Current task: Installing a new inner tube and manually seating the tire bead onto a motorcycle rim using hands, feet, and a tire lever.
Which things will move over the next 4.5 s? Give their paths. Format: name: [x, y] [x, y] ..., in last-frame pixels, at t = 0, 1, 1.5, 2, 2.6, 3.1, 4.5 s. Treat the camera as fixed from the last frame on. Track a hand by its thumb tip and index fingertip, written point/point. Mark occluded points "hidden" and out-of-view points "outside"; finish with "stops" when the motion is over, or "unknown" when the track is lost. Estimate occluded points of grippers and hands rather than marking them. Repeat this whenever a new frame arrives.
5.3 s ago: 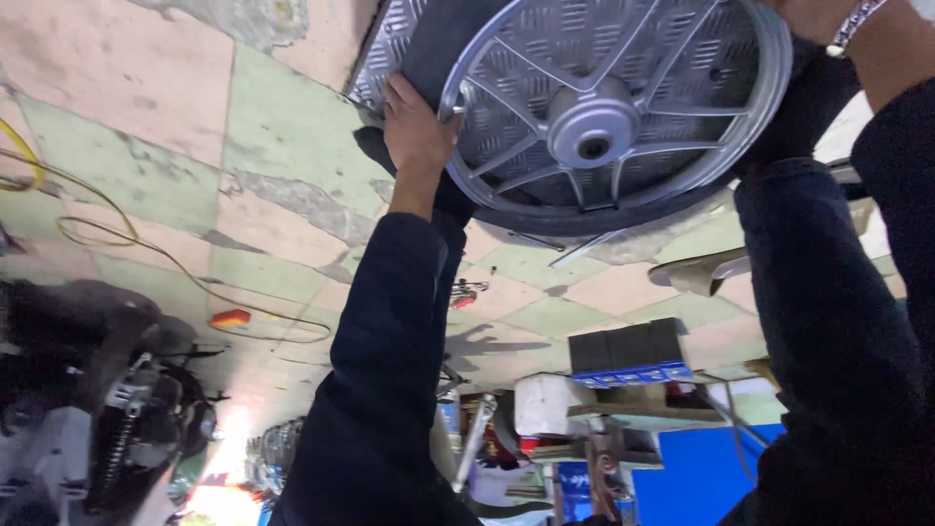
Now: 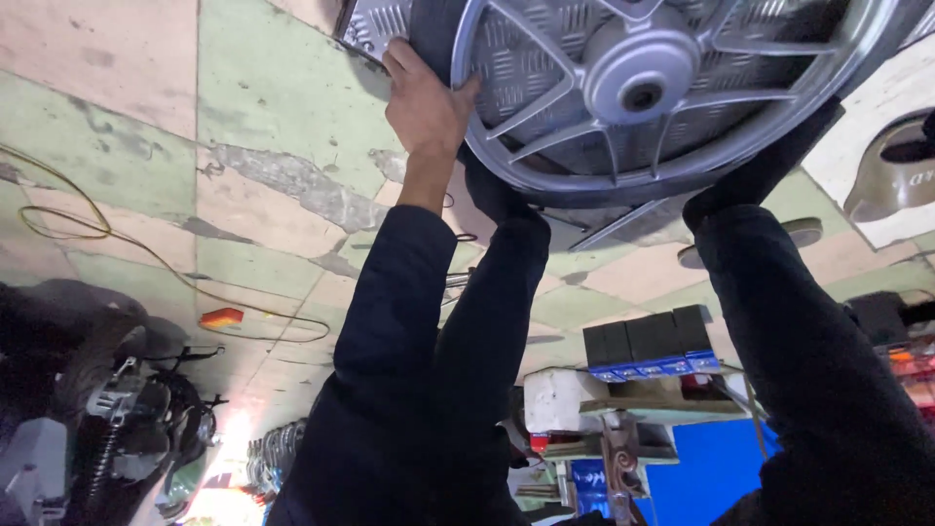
silver motorcycle wheel with black tire: [640, 76] [636, 72] [625, 61] [619, 80] [652, 92] [637, 98] [642, 125]
left hand: [483, 73]/[408, 48] [491, 121]/[425, 115] [478, 133]/[410, 136] [473, 129]/[409, 139] [601, 196]/[579, 185] [683, 204]/[665, 183] [843, 173]/[847, 122]

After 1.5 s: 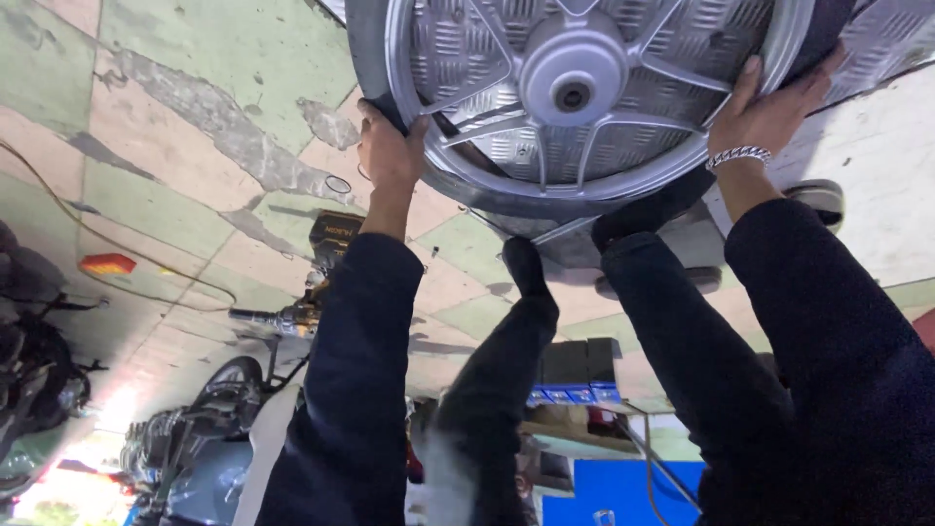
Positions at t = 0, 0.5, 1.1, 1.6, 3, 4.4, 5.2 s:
silver motorcycle wheel with black tire: [573, 80] [565, 97] [587, 109] [574, 111] [572, 135] [549, 91] [588, 97]
left hand: [425, 118]/[355, 102] [418, 108]/[350, 101] [528, 203]/[509, 187] [607, 235]/[593, 209] [738, 227]/[746, 179] [632, 210]/[631, 186] [749, 175]/[759, 152]

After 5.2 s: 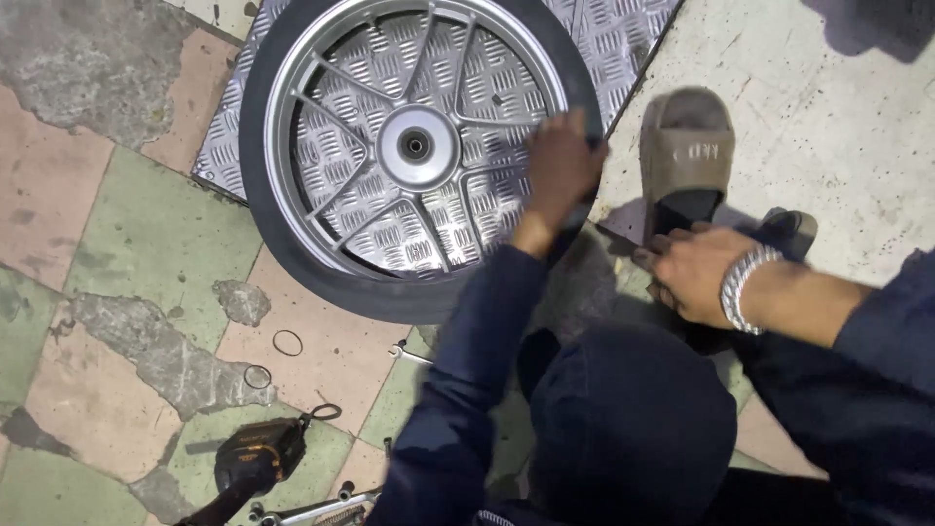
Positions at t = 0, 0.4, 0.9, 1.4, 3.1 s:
silver motorcycle wheel with black tire: [418, 148] [429, 140] [431, 147] [427, 143] [404, 99]
left hand: [593, 145]/[579, 122] [271, 60]/[235, 77] [283, 75]/[255, 91] [273, 64]/[264, 85] [298, 61]/[254, 83]
right hand: [670, 294]/[661, 272] [555, 23]/outside [471, 4]/outside outside unknown

